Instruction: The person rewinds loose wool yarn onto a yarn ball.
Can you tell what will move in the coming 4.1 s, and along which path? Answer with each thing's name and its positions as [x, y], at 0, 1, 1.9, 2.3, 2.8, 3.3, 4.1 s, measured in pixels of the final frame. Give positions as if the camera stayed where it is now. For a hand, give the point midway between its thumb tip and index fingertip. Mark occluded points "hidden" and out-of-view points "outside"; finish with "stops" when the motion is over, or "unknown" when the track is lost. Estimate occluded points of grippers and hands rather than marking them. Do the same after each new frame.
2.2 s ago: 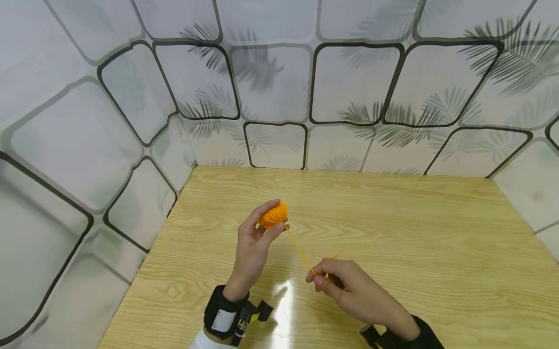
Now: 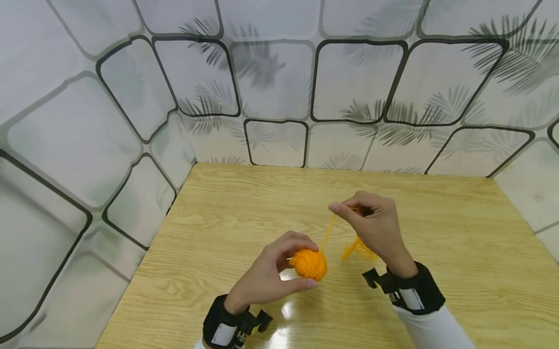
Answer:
orange yarn ball: [309, 265] [279, 220] [264, 210] [269, 209] [278, 216] [302, 240] [301, 248]
left hand: [317, 264] [278, 214] [266, 205] [273, 206] [287, 213] [309, 236] [306, 244]
right hand: [333, 212] [299, 253] [301, 265] [304, 270] [304, 269] [332, 247] [313, 228]

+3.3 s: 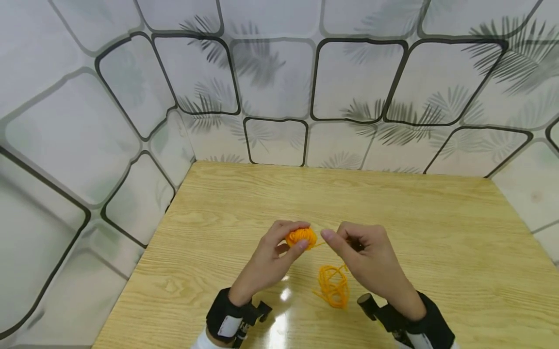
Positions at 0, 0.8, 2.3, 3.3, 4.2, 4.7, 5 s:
orange yarn ball: [301, 238] [301, 247] [283, 215] [287, 221] [314, 258] [300, 233] [291, 217]
left hand: [309, 235] [306, 242] [287, 211] [297, 222] [318, 257] [301, 228] [292, 213]
right hand: [332, 245] [313, 227] [302, 254] [316, 261] [324, 224] [313, 224] [309, 229]

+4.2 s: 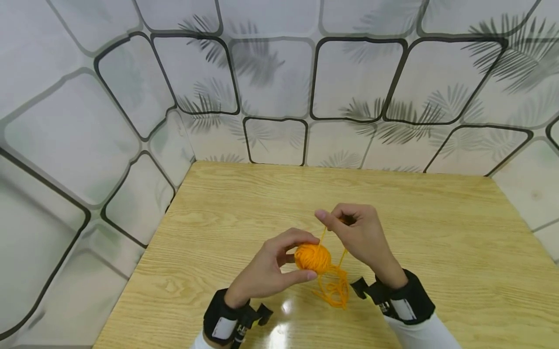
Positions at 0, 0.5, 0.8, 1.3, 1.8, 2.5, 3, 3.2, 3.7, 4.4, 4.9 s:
orange yarn ball: [314, 258] [299, 233] [291, 216] [290, 210] [286, 208] [289, 217] [305, 240] [309, 246] [317, 264] [299, 230] [290, 216]
left hand: [318, 257] [301, 227] [292, 213] [291, 207] [291, 207] [293, 220] [312, 240] [315, 245] [322, 263] [303, 232] [293, 216]
right hand: [324, 224] [313, 223] [308, 229] [305, 243] [305, 249] [312, 252] [324, 223] [327, 211] [335, 200] [315, 227] [313, 249]

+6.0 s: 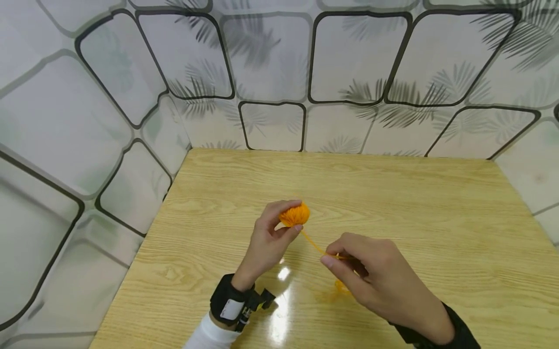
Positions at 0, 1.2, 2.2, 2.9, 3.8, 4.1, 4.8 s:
orange yarn ball: [294, 214] [322, 246] [304, 217] [291, 207] [303, 230] [313, 251] [315, 272]
left hand: [301, 215] [326, 245] [309, 215] [297, 206] [308, 229] [318, 251] [313, 270]
right hand: [324, 263] [315, 196] [307, 256] [319, 281] [355, 231] [349, 212] [327, 201]

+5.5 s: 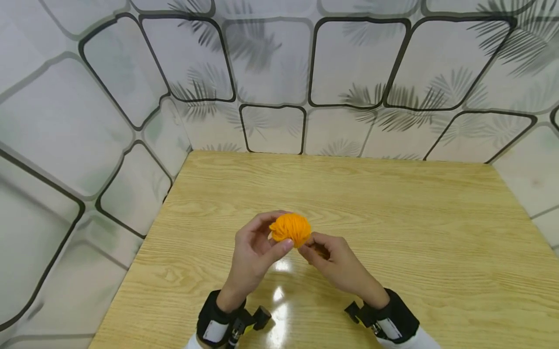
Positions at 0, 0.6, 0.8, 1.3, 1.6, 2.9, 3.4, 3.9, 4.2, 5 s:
orange yarn ball: [291, 230] [287, 223] [292, 228] [309, 250] [313, 260] [272, 215] [285, 222] [308, 250] [310, 257] [291, 234]
left hand: [291, 230] [291, 222] [298, 230] [313, 252] [314, 260] [273, 217] [290, 225] [313, 256] [310, 249] [295, 233]
right hand: [299, 251] [311, 268] [322, 252] [329, 211] [325, 197] [315, 270] [328, 260] [335, 211] [330, 194] [310, 241]

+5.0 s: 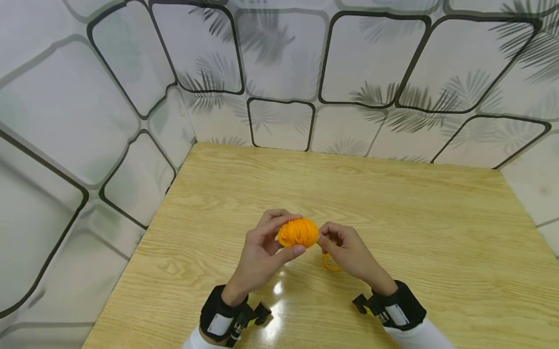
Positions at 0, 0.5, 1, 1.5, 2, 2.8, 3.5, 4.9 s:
orange yarn ball: [299, 234] [292, 220] [296, 226] [318, 249] [303, 219] [312, 231] [309, 207] [323, 201]
left hand: [303, 233] [296, 219] [304, 226] [323, 244] [305, 219] [318, 234] [313, 205] [323, 196]
right hand: [316, 240] [312, 271] [324, 252] [324, 214] [305, 243] [328, 212] [310, 218] [323, 194]

